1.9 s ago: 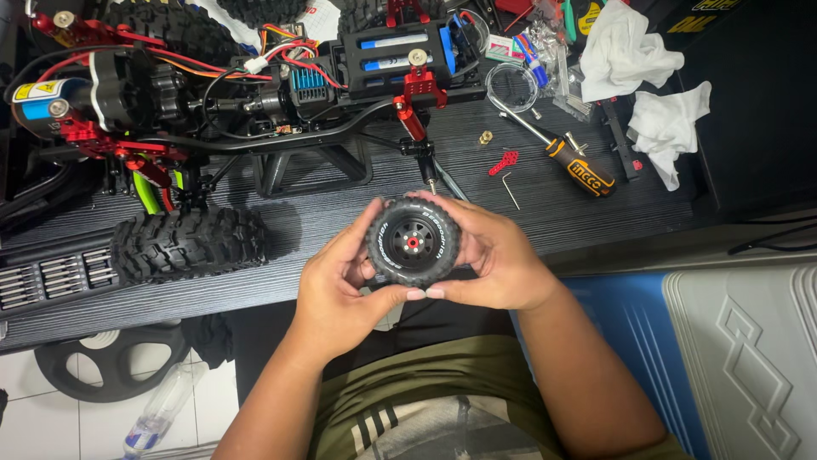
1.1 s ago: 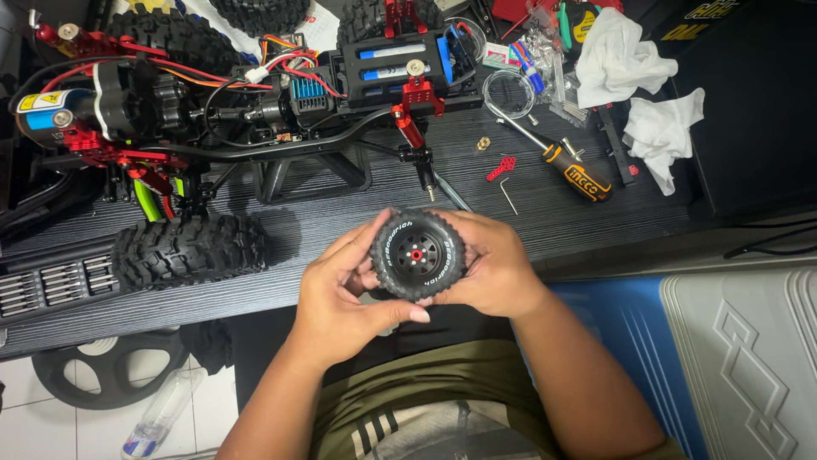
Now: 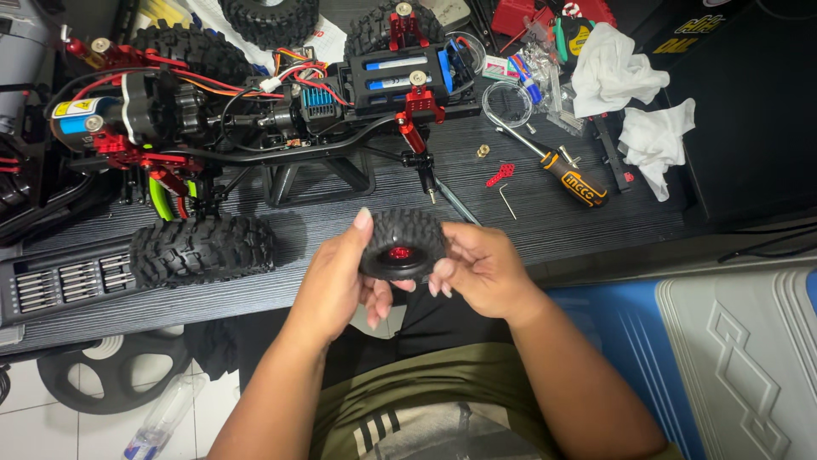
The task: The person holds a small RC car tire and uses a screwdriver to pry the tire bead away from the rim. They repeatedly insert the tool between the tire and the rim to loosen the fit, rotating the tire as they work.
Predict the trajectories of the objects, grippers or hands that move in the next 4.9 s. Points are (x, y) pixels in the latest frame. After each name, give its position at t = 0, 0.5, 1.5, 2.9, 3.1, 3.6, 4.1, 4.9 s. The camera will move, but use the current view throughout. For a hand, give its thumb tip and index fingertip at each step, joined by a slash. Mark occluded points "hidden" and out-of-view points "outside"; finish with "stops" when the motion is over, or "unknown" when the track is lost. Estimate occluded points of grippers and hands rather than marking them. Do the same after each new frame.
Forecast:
small black RC wheel with white lettering and red hub: (402, 247) (420, 256) (412, 258) (417, 291) (417, 293) (441, 279) (437, 282) (433, 287)
left hand: (358, 213)/(403, 259) (371, 210)/(403, 278) (414, 315)/(390, 209) (375, 242)/(423, 239) (372, 244)/(432, 233) (446, 322)/(402, 216) (453, 318)/(409, 239) (463, 337)/(407, 249)
right hand: (437, 265)/(420, 234) (415, 297)/(436, 207) (425, 309)/(427, 205) (385, 348)/(412, 241) (390, 347)/(415, 248) (505, 283)/(432, 223) (476, 248)/(424, 238) (472, 254)/(437, 240)

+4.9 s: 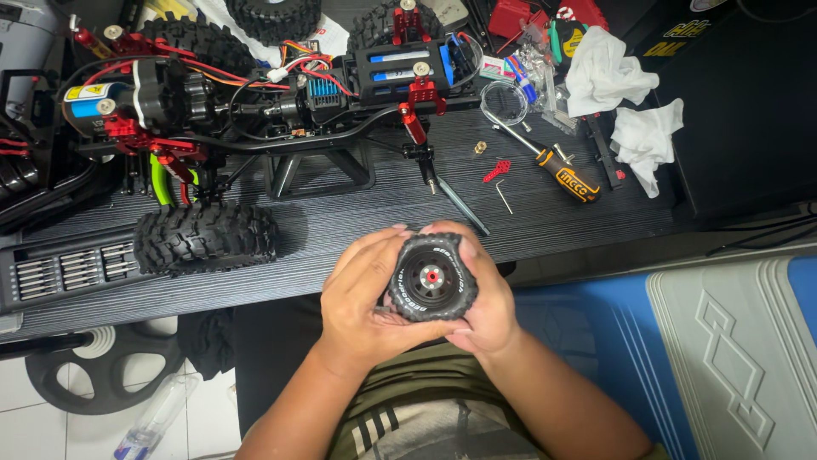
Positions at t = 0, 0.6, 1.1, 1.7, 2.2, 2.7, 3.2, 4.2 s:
small black RC wheel with white lettering and red hub: (431, 276) (409, 254) (412, 249) (408, 243) (418, 244) (415, 230) (417, 249) (423, 229)
left hand: (462, 323)/(406, 236) (439, 290)/(386, 225) (422, 290)/(402, 203) (419, 292)/(394, 202) (410, 290)/(392, 211) (408, 265)/(402, 221) (395, 273)/(404, 237) (393, 269)/(402, 187)
right hand: (469, 243)/(434, 232) (422, 319)/(423, 209) (431, 302)/(426, 210) (436, 281)/(429, 214) (435, 289)/(430, 215) (428, 268)/(446, 191) (436, 285)/(426, 215) (439, 282)/(425, 188)

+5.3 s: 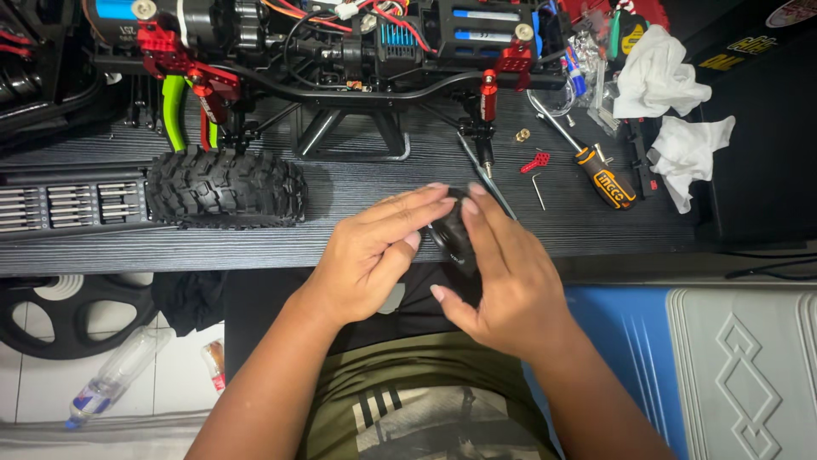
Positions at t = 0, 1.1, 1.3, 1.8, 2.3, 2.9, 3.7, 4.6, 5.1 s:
small black RC wheel with white lettering and red hub: (453, 233) (414, 225) (436, 225) (479, 232) (481, 234) (480, 235) (459, 251) (467, 260) (476, 254)
left hand: (413, 237)/(445, 203) (410, 252)/(408, 194) (427, 257)/(431, 191) (476, 257)/(485, 209) (478, 265)/(485, 213) (462, 263)/(467, 210) (404, 206)/(461, 226) (422, 206)/(467, 224) (433, 236)/(458, 232)
right hand: (442, 287)/(473, 207) (397, 276)/(404, 204) (429, 279)/(452, 202) (517, 258)/(521, 213) (501, 252)/(505, 213) (505, 253)/(504, 216) (431, 290)/(487, 200) (433, 302)/(488, 207) (441, 303)/(505, 197)

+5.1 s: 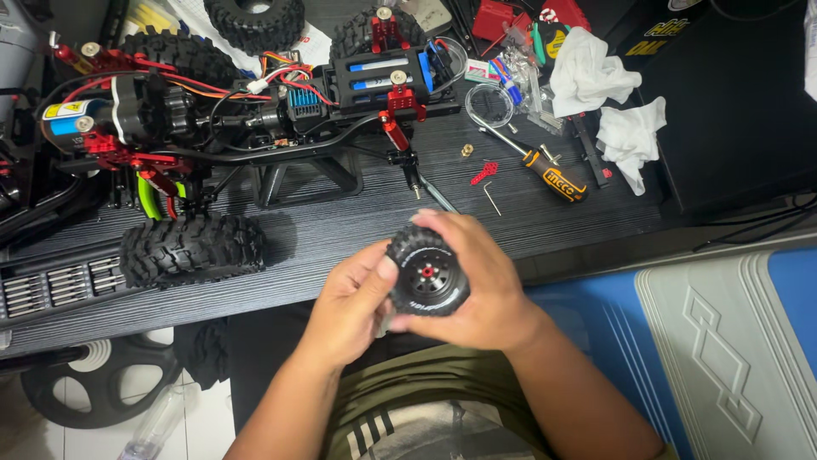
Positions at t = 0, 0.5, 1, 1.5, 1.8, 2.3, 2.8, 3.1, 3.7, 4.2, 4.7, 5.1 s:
small black RC wheel with white lettering and red hub: (426, 272) (418, 290) (428, 278) (414, 284) (417, 298) (421, 295) (428, 278) (424, 271) (417, 250) (405, 240) (402, 244) (402, 246)
left hand: (386, 261)/(417, 253) (379, 260)/(411, 263) (344, 240)/(419, 251) (379, 246)/(418, 243) (390, 253)/(418, 266) (387, 253)/(420, 256) (402, 268)/(410, 232) (402, 261)/(405, 229) (403, 245)/(389, 211) (412, 279)/(387, 219) (411, 284)/(373, 215) (407, 284)/(377, 221)
right hand: (398, 322)/(428, 218) (403, 342)/(407, 243) (392, 323)/(427, 230) (401, 316)/(418, 240) (395, 341)/(409, 245) (400, 349)/(413, 242) (401, 327)/(425, 229) (396, 318)/(421, 228) (398, 296)/(425, 207) (418, 294)/(425, 199) (428, 288)/(419, 206) (422, 287)/(419, 214)

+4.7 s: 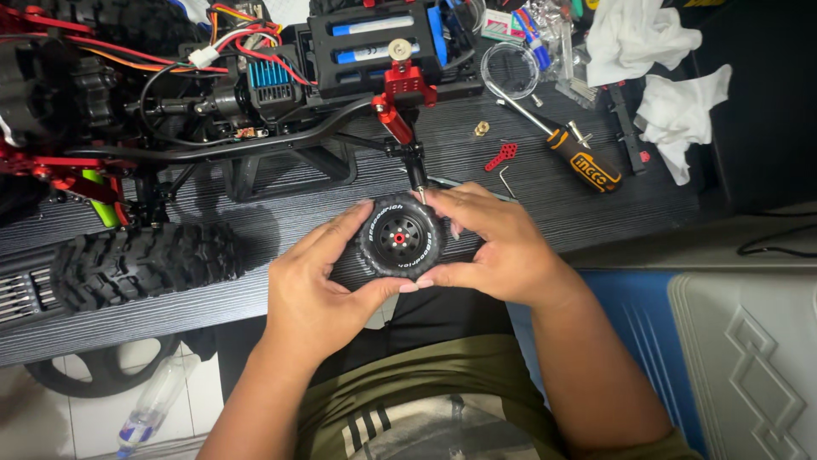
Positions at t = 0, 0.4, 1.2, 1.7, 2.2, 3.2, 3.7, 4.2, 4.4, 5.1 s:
small black RC wheel with white lettering and red hub: (400, 238) (400, 240) (401, 245) (400, 246) (400, 249) (397, 259) stops
slim gray precision screwdriver: (460, 185) (460, 185) (460, 185) (460, 185) (460, 185) (460, 185) (460, 185) (460, 185) (462, 198) (463, 205)
left hand: (410, 286)/(364, 203) (405, 286)/(369, 210) (404, 297)/(376, 208) (399, 296)/(376, 210) (415, 308)/(359, 198) (413, 314)/(382, 220) (414, 309)/(386, 227) (417, 306)/(378, 225) (420, 312)/(373, 207) (423, 304)/(394, 220)
right hand: (429, 288)/(423, 193) (423, 287)/(422, 202) (421, 297)/(409, 195) (425, 301)/(407, 201) (429, 298)/(428, 189) (430, 298)/(417, 222) (433, 296)/(409, 220) (470, 221)/(480, 192) (473, 216)/(480, 190) (491, 208)/(496, 193)

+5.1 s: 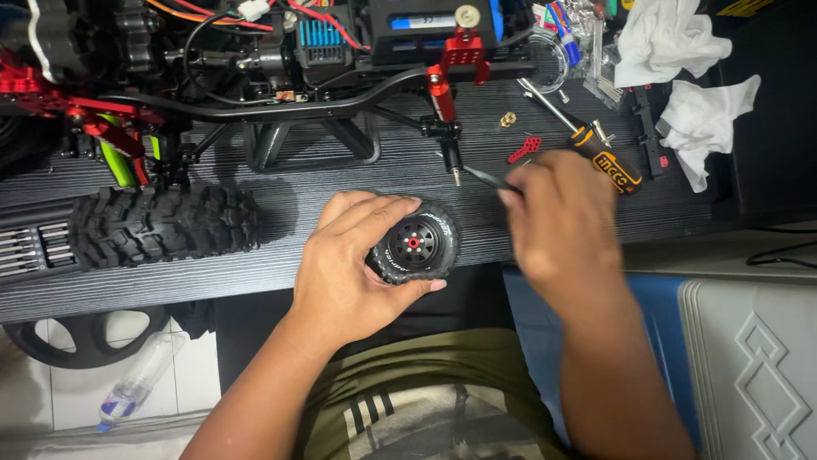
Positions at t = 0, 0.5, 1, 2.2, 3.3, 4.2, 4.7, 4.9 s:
slim gray precision screwdriver: (498, 183) (551, 264) (515, 239) (450, 242) (453, 223) (445, 220) (471, 233) (472, 232)
left hand: (437, 290)/(416, 203) (437, 290)/(419, 203) (440, 291)/(419, 201) (439, 305)/(419, 193) (427, 294)/(402, 186) stops
right hand: (509, 198)/(517, 183) (533, 258)/(561, 244) (497, 243)/(506, 217) (444, 239)/(436, 200) (432, 225)/(445, 179) (431, 222)/(438, 184) (453, 225)/(463, 175) (456, 222)/(465, 174)

